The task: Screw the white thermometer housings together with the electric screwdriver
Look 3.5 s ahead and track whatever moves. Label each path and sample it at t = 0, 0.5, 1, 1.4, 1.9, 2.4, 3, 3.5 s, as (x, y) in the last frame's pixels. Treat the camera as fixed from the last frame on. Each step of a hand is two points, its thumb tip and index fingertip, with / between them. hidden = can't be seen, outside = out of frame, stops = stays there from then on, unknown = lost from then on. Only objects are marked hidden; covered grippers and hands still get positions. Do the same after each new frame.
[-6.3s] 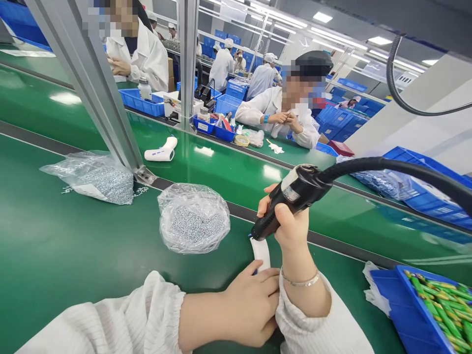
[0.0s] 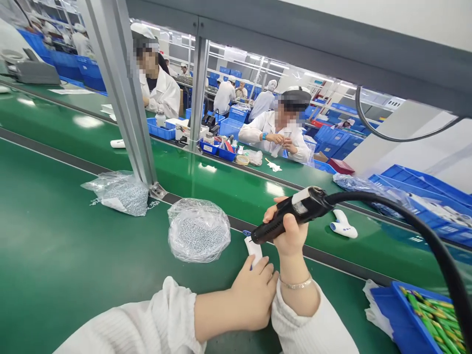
black electric screwdriver: (291, 214) (285, 214) (301, 214) (303, 214) (301, 215) (298, 214) (290, 215) (282, 214)
white thermometer housing with blue buttons: (256, 258) (258, 258) (264, 273) stops
left hand: (278, 304)/(279, 271) (278, 309)/(281, 273) (271, 295)/(264, 264) (272, 291)/(259, 255) (272, 290)/(260, 254) (273, 296)/(259, 256) (274, 313)/(267, 269) (273, 314)/(268, 270)
right hand: (288, 214)/(279, 202) (280, 216)/(274, 203) (295, 216)/(284, 201) (297, 217)/(284, 202) (297, 218)/(284, 202) (294, 217)/(281, 203) (285, 218)/(276, 204) (276, 218)/(270, 204)

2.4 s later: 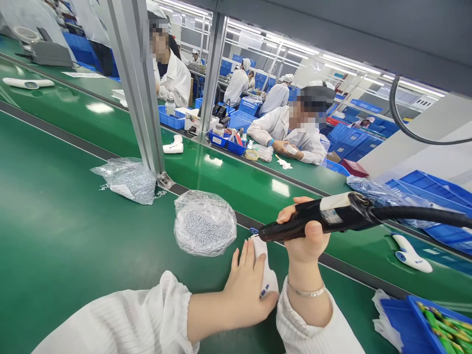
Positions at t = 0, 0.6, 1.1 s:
black electric screwdriver: (316, 216) (306, 216) (296, 215)
left hand: (277, 296)/(264, 254) (276, 312)/(271, 268) (275, 313)/(272, 268)
right hand: (312, 220)/(296, 202) (302, 220)/(290, 203) (291, 218)/(283, 203)

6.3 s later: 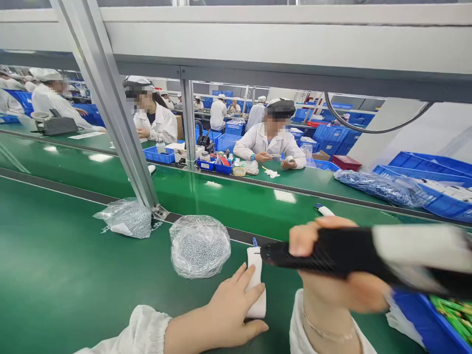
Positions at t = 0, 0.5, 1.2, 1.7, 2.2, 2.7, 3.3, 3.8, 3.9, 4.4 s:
left hand: (265, 328)/(263, 285) (268, 338)/(271, 290) (274, 342)/(272, 289) (273, 339)/(271, 288) (273, 336)/(273, 289) (275, 336)/(272, 288) (277, 329)/(272, 289) (275, 331)/(272, 290) unknown

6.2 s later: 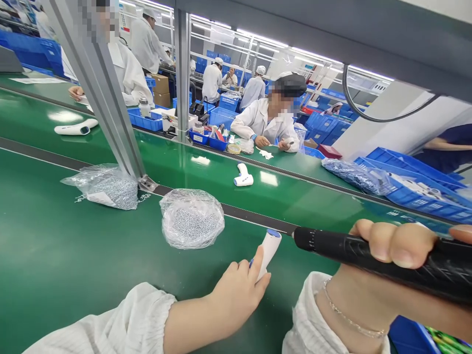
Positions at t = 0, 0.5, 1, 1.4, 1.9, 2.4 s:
white thermometer housing with blue buttons: (264, 258) (271, 279) (256, 270) stops
left hand: (249, 291)/(267, 272) (263, 320)/(269, 293) (264, 314)/(266, 269) (263, 318)/(266, 269) stops

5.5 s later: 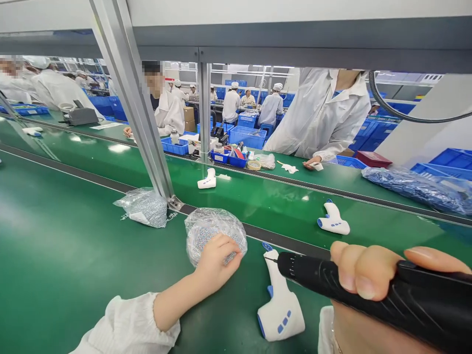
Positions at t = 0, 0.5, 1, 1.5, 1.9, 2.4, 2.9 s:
black electric screwdriver: (376, 290) (358, 309) (358, 309) (358, 309) (359, 309) (373, 295) (385, 282)
left hand: (240, 251)/(241, 258) (260, 257)/(258, 262) (260, 259)/(259, 263) (261, 260)/(259, 264) (261, 258)/(258, 263) (262, 257)/(262, 265) (290, 322)/(278, 282)
right hand: outside/(421, 260) outside unknown

